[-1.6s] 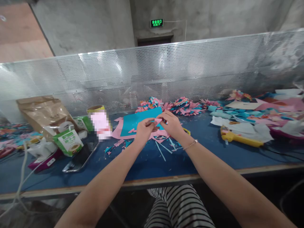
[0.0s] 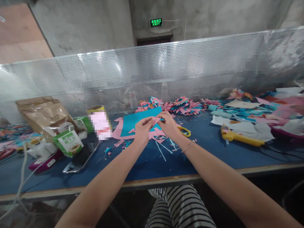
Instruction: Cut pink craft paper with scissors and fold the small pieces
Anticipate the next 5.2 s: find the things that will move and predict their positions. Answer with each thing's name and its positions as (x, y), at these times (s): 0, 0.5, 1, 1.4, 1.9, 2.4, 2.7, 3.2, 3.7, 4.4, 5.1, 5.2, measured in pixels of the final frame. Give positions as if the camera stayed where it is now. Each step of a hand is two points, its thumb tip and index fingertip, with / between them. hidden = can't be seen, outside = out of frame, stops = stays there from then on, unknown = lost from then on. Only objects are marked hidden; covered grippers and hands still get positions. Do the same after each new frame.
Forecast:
left hand: (155, 119)/(154, 118) (153, 119)/(152, 118) (154, 119)/(154, 119) (154, 121)/(154, 121) (154, 121)/(153, 121) (153, 121)/(152, 123) (153, 121)/(152, 123) (153, 121)/(152, 123) (153, 120)/(152, 121) (155, 121)/(154, 123) (155, 122)/(154, 125) (156, 124)/(155, 126)
right hand: (158, 120)/(155, 120) (157, 122)/(156, 119) (156, 119)/(155, 119) (156, 122)/(156, 120) (155, 121)/(155, 122) (156, 122)/(153, 120) (156, 121)/(154, 122) (157, 124)/(153, 126) (157, 120)/(156, 118) (155, 121)/(156, 125) (156, 123)/(157, 127) (156, 124)/(158, 128)

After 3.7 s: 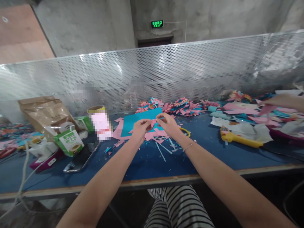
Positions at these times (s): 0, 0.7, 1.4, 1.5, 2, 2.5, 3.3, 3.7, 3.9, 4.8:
right hand: (157, 120)/(156, 119) (155, 122)/(156, 126) (156, 123)/(157, 128) (156, 124)/(157, 128) (156, 126)/(154, 123) (156, 124)/(155, 125) (157, 120)/(159, 119) (156, 121)/(156, 121) stops

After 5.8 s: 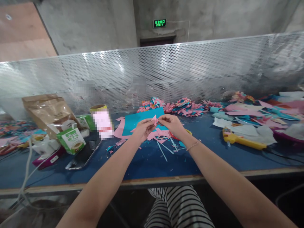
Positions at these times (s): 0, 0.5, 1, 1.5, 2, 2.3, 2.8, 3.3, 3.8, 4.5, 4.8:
right hand: (159, 121)/(158, 121) (159, 122)/(159, 122) (159, 121)/(159, 122) (159, 122)/(159, 122) (159, 121)/(159, 122) (159, 121)/(159, 121) (159, 122)/(160, 122) (159, 121)/(157, 121) (160, 122)/(155, 122) (161, 126)/(155, 125) (162, 127)/(154, 127)

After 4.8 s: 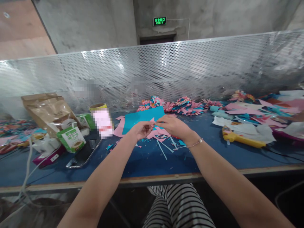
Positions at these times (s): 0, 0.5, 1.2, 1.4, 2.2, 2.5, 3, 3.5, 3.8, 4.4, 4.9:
right hand: (162, 126)/(154, 126) (162, 120)/(157, 121) (158, 121)/(157, 121) (158, 121)/(156, 121) (159, 119)/(158, 120) (159, 121)/(160, 121) (159, 121)/(159, 121) (159, 120)/(155, 121) (159, 120)/(156, 120) stops

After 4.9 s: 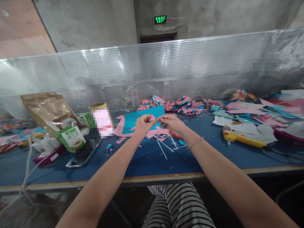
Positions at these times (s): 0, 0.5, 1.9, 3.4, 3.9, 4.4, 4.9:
small folded pink paper piece: (153, 118) (153, 120) (157, 123) (158, 120) stops
right hand: (160, 119)/(158, 120) (160, 118)/(158, 120) (157, 126)/(158, 126) (158, 122)/(156, 122) (159, 121)/(158, 121) (158, 120)/(157, 120) (158, 120)/(161, 117)

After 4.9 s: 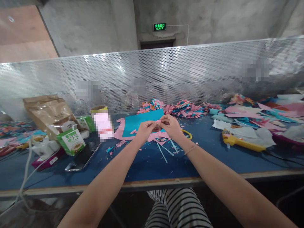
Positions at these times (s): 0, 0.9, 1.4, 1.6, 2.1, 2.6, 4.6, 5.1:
small folded pink paper piece: (158, 123) (135, 121) hidden hidden hidden hidden hidden hidden
blue paper sheet: (142, 122) (142, 122) (142, 122) (142, 122) (149, 122) (149, 124) (139, 125) (140, 124)
large cut pink paper sheet: (151, 136) (151, 136) (151, 136) (151, 136) (154, 136) (154, 136) (136, 137) (136, 137)
yellow-handled scissors: (187, 134) (187, 134) (187, 134) (187, 134) (198, 132) (208, 131) (204, 134) hidden
left hand: (158, 123)/(160, 126) (137, 122)/(137, 123) unknown
right hand: (158, 124)/(161, 121) (163, 128)/(161, 126) unknown

